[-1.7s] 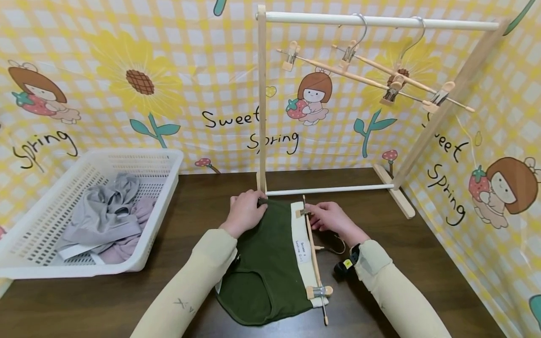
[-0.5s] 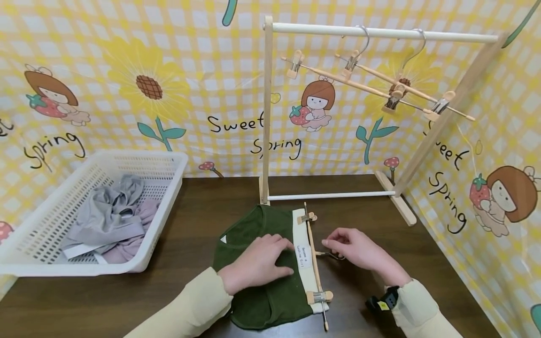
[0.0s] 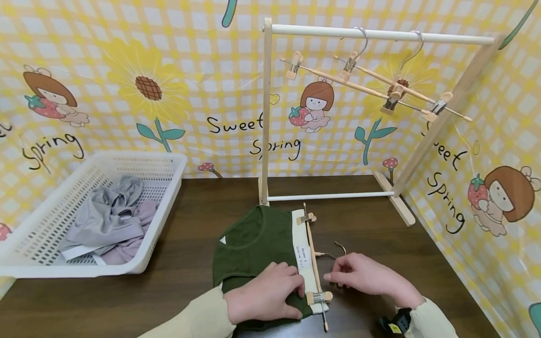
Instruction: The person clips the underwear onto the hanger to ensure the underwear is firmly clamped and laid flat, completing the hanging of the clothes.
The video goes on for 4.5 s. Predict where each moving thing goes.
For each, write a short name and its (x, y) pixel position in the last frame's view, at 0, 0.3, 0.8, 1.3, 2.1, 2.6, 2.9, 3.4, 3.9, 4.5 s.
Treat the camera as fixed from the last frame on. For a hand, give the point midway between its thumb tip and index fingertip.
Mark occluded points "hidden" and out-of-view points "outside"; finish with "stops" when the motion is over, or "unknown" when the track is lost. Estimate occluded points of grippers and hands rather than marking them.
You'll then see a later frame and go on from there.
left hand: (292, 305) (297, 318) (297, 319) (301, 316) (309, 308) (308, 306) (310, 307) (311, 305) (312, 302) (316, 297)
right hand: (321, 277) (321, 294) (319, 302) (328, 289) (329, 291) (330, 284) (328, 281) (327, 276) (323, 276) (317, 268)

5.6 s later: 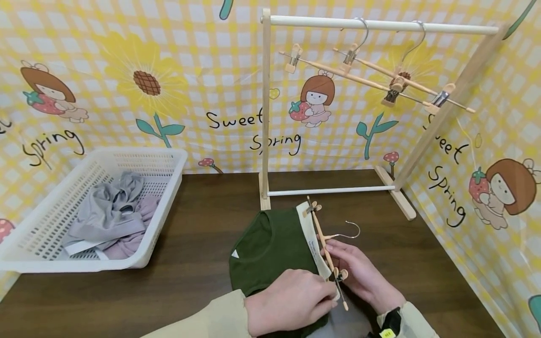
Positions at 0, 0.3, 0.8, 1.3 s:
dark green briefs with cream waistband: (277, 257) (280, 248) (287, 260) (293, 258)
wooden clip hanger: (323, 241) (324, 237) (326, 236) (330, 233)
left hand: (321, 299) (316, 263) (270, 137) (257, 116)

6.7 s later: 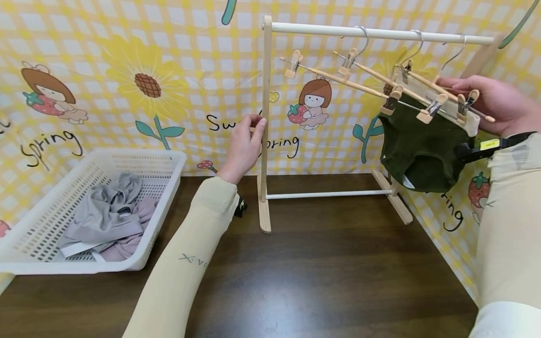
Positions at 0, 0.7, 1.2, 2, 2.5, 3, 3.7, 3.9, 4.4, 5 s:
left hand: (256, 120) (256, 120) (256, 120) (257, 121) (256, 121) (239, 109) (162, 114) (145, 119) (103, 125) (69, 120)
right hand: (434, 84) (476, 41) (462, 33) (349, 140) (318, 168) (290, 179) (241, 192) (223, 200) (169, 226) (122, 263)

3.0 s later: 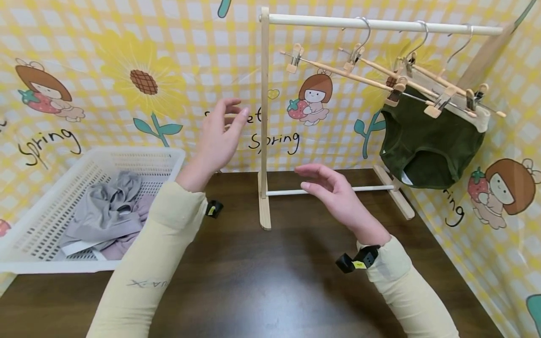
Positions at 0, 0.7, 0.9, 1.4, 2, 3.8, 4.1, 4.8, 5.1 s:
grey boxer briefs: (104, 211) (104, 211) (104, 211) (104, 211) (104, 211) hidden hidden (140, 164) (163, 168)
left hand: (237, 106) (158, 112) (140, 118) (97, 124) (64, 120) unknown
right hand: (290, 177) (240, 191) (221, 199) (167, 226) (121, 264) (124, 278) (125, 277) (170, 210) (191, 196)

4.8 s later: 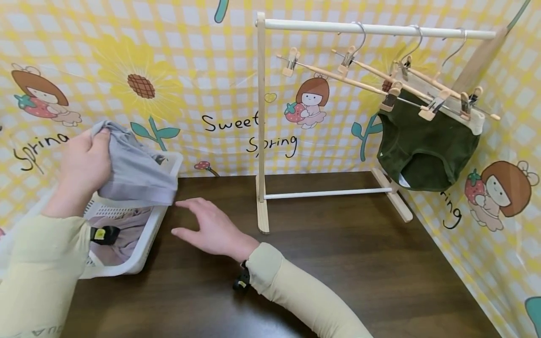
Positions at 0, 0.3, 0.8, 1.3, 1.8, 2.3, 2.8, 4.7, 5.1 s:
grey boxer briefs: (135, 169) (158, 173) (185, 186) (207, 201) (238, 219) (242, 217) (241, 216) (280, 257) (269, 277)
left hand: (96, 142) (121, 142) (149, 159) (171, 176) (219, 183) (235, 196) (229, 177) (214, 190) (224, 217)
right hand: (168, 214) (188, 200) (217, 186) (231, 185) (240, 173) (238, 170) (249, 187) (330, 193) (297, 220)

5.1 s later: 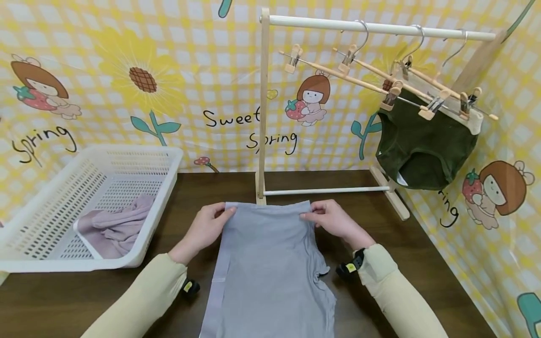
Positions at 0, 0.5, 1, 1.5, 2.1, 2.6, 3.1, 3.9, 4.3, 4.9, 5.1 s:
left hand: (224, 213) (232, 214) (230, 239) (237, 289) (234, 302) (248, 213) (251, 106) (257, 88) (257, 89) unknown
right hand: (297, 217) (287, 215) (290, 242) (288, 278) (302, 281) (298, 258) (295, 258) (308, 225) (360, 162) (430, 72) (421, 60)

